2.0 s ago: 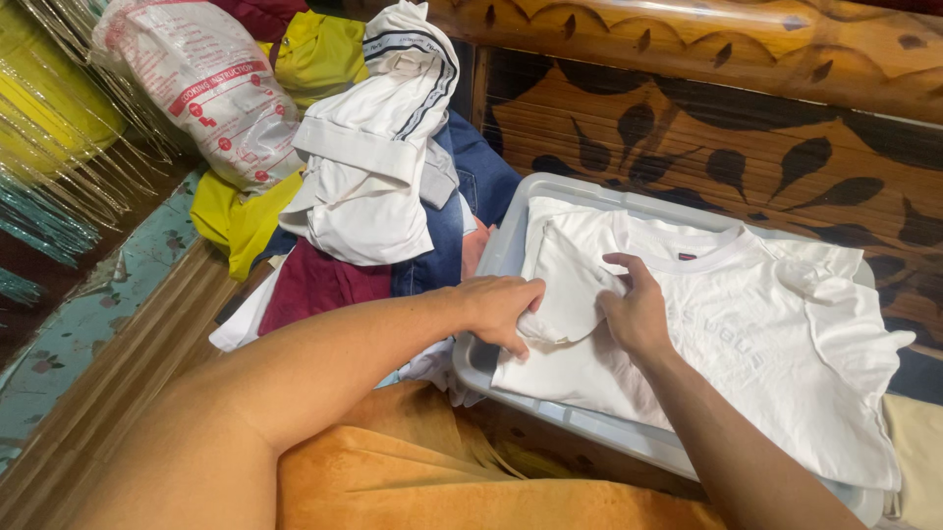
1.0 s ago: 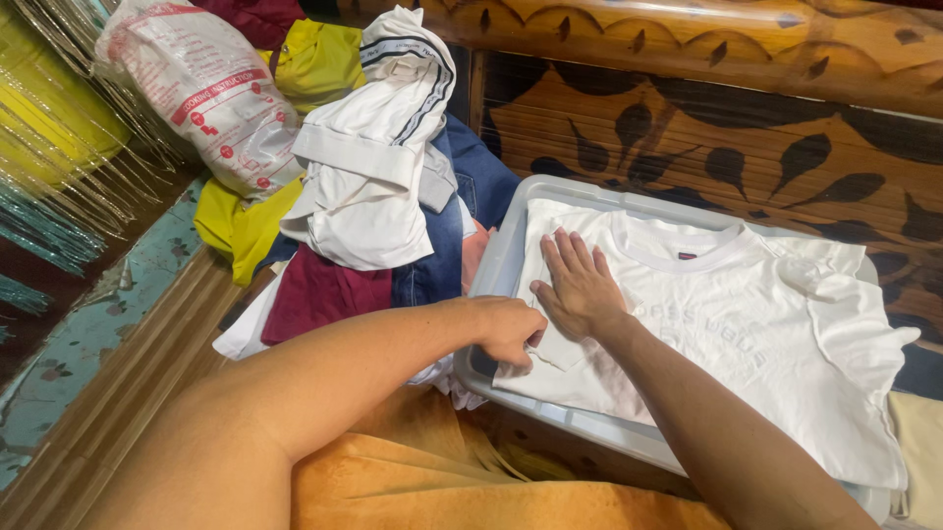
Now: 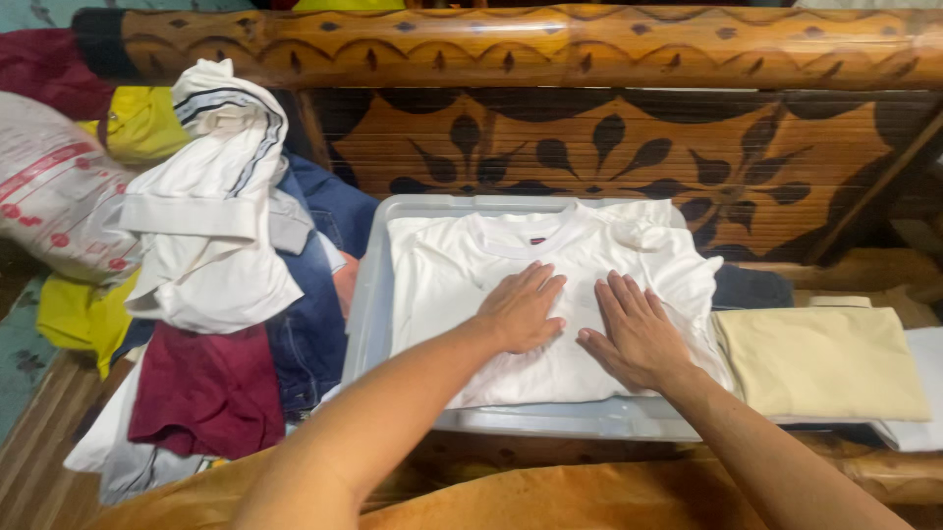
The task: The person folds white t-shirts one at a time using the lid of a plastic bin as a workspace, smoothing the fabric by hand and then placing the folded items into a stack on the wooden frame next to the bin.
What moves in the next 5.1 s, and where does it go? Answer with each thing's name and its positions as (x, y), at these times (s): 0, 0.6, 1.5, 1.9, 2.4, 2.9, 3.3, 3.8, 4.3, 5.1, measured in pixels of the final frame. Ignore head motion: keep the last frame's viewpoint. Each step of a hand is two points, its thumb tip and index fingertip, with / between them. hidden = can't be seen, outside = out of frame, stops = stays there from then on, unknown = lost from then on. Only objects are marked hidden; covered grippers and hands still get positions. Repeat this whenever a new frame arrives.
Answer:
left hand: (561, 327)/(560, 281) (629, 267)/(610, 228) (582, 213)/(581, 198) (617, 224)/(620, 213) (624, 225)/(624, 224) (628, 223)/(627, 220) (636, 234)/(638, 236) (630, 235)/(636, 240) (633, 234)/(638, 235) (639, 232)/(646, 234)
right hand: (582, 334)/(605, 282) (709, 276)/(722, 264) (693, 241)/(687, 232) (706, 238)/(701, 239) (692, 259)/(691, 255) (731, 258)/(738, 239) (749, 236)/(756, 238) (717, 276)/(707, 267) (731, 269)/(723, 272) (733, 279)/(730, 279)

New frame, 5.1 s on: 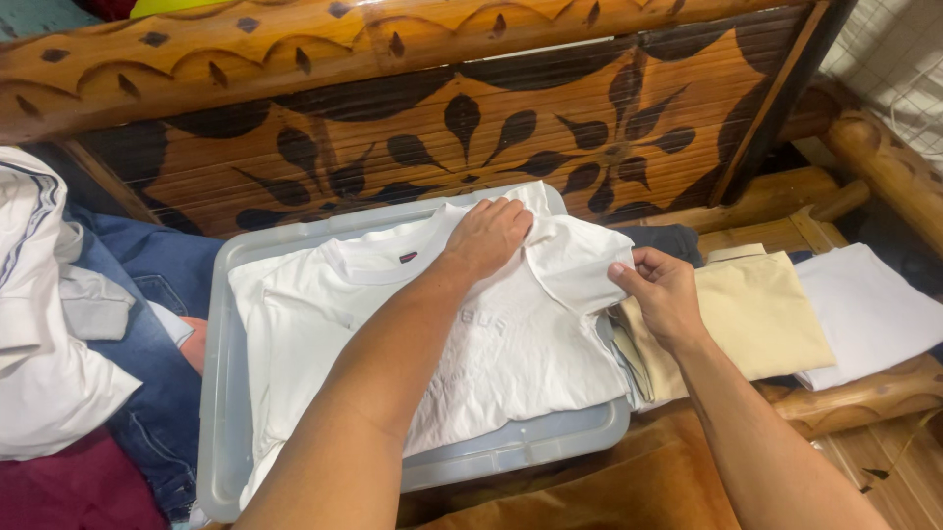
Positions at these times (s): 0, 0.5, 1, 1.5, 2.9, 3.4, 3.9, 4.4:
left hand: (514, 228)/(523, 228) (510, 238)/(515, 230) (510, 222)/(511, 216) (512, 219)/(515, 210) (461, 224)/(438, 199) (453, 206)/(442, 195) (538, 275)/(521, 227) (509, 264)/(493, 237)
right hand: (614, 267)/(613, 266) (624, 281)/(611, 273) (616, 262)/(638, 263) (612, 240)/(612, 225) (612, 251)/(610, 258) (616, 240)/(616, 238) (624, 217)/(619, 213) (562, 224)/(566, 211)

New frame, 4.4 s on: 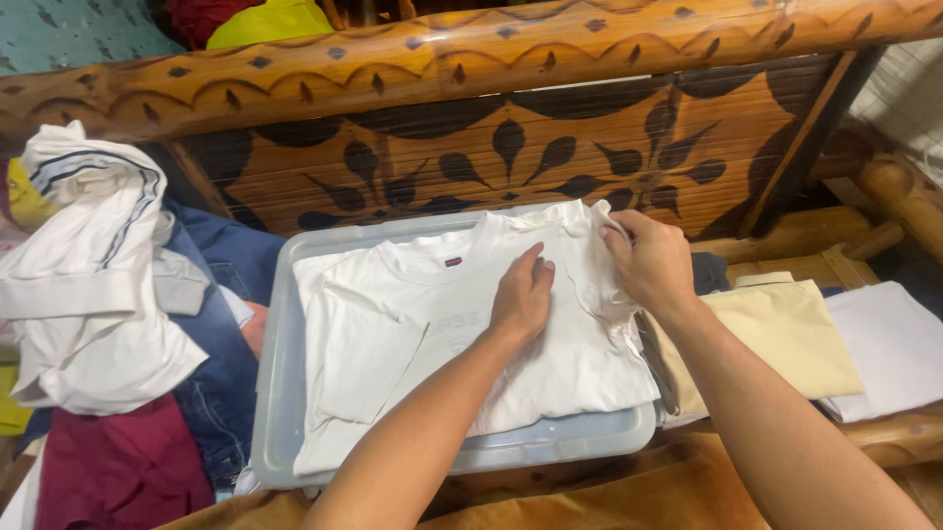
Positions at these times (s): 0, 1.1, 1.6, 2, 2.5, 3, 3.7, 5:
left hand: (551, 268)/(536, 245) (536, 246)/(504, 226) (543, 240)/(529, 215) (558, 228)/(543, 216) (530, 284)/(514, 247) (556, 353)/(534, 306) (572, 367)/(539, 311) (575, 366)/(548, 305)
right hand: (604, 231)/(607, 222) (593, 361)/(586, 337) (604, 356)/(594, 337) (598, 353)/(594, 340) (599, 356)/(595, 335) (593, 342)/(594, 326) (518, 270)/(519, 244) (551, 230)/(545, 210)

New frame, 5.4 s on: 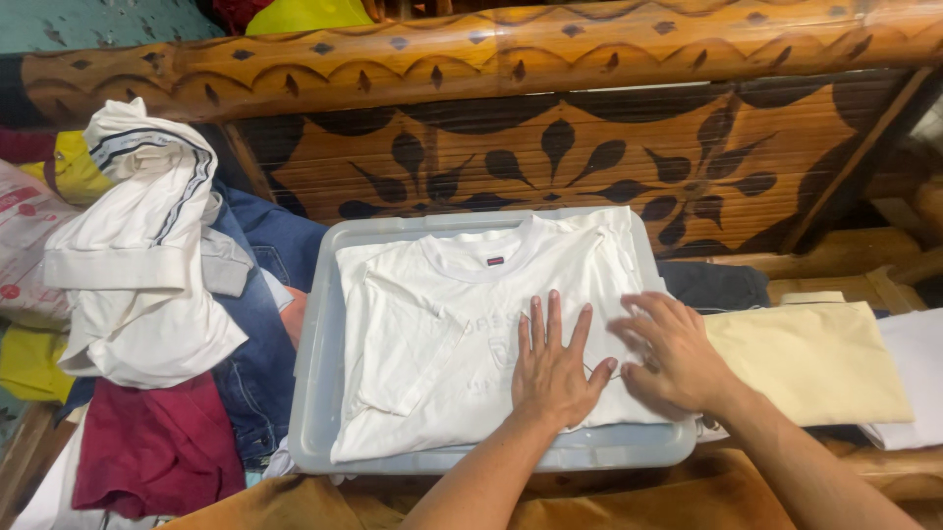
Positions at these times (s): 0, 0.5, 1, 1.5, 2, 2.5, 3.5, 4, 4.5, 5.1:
white t-shirt: (495, 334) (502, 334) (506, 338) (500, 346) (495, 349) (519, 350) (469, 348) (457, 350) (451, 355) (455, 347)
left hand: (614, 364)/(586, 306) (612, 367)/(585, 306) (669, 438)/(617, 338) (644, 399)/(627, 340) (639, 381)/(628, 339) (668, 395)/(668, 337) (453, 387)/(483, 363) (393, 405)/(366, 395) (387, 401)/(362, 376) (470, 367)/(429, 323)
right hand: (630, 364)/(619, 323) (661, 373)/(659, 350) (682, 401)/(692, 362) (683, 363)/(679, 332) (644, 284)/(626, 267) (654, 298)/(648, 267) (429, 276)/(432, 245) (395, 302)/(390, 265) (447, 317)/(431, 281) (459, 336)/(457, 285)

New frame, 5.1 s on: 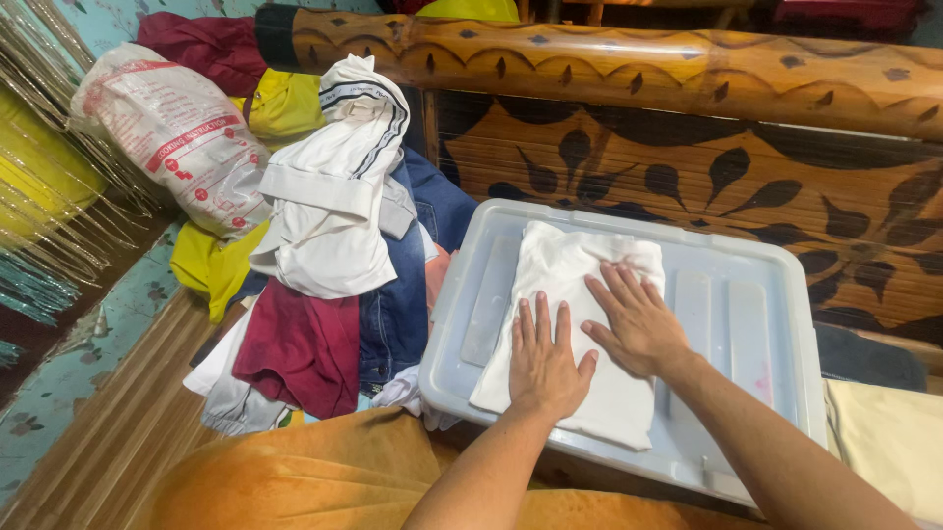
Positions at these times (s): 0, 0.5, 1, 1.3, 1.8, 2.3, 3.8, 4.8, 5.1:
white t-shirt: (578, 331) (576, 328) (582, 324) (579, 328) (578, 328) (579, 325) (588, 322) (596, 327) (602, 332)
left hand: (592, 354)/(559, 302) (598, 355)/(558, 298) (600, 353)/(555, 299) (608, 362)/(556, 302) (601, 352)/(563, 301) (601, 353)/(562, 301) (526, 414)/(530, 349) (520, 414)/(534, 375) (551, 432)/(545, 373)
right hand: (583, 323)/(591, 275) (584, 279)/(605, 235) (532, 266)/(533, 229) (548, 289)/(545, 247) (601, 319)/(613, 269) (631, 433)/(639, 373) (673, 423)/(663, 408) (676, 415)/(672, 395) (682, 394)/(676, 379)

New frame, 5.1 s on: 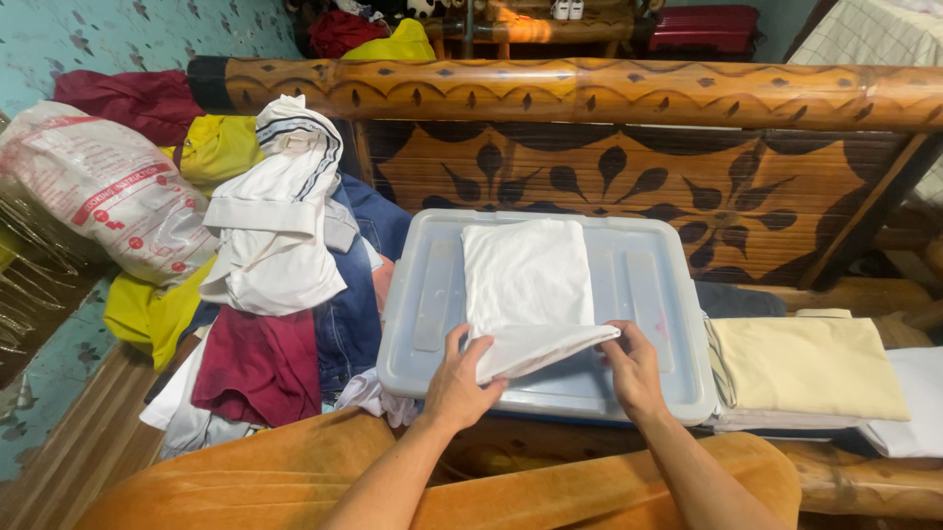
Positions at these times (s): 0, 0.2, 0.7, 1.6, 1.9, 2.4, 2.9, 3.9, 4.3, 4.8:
white t-shirt: (532, 299) (537, 295) (552, 311) (546, 290) (547, 291) (548, 281) (546, 289) stops
left hand: (502, 387)/(491, 339) (485, 378)/(490, 350) (488, 339)/(500, 334) (489, 258)/(482, 263) (495, 261)/(485, 268) (524, 281)/(522, 265) (554, 303)/(521, 255) (552, 297)/(536, 254) stops
right hand: (602, 339)/(597, 329) (612, 332)/(601, 323) (639, 350)/(627, 349) (600, 290)/(608, 261) (604, 292)/(600, 274) (571, 287)/(562, 255) (563, 286)/(589, 252) (546, 292)/(558, 261) (583, 278)/(601, 257) (627, 351)/(618, 344)

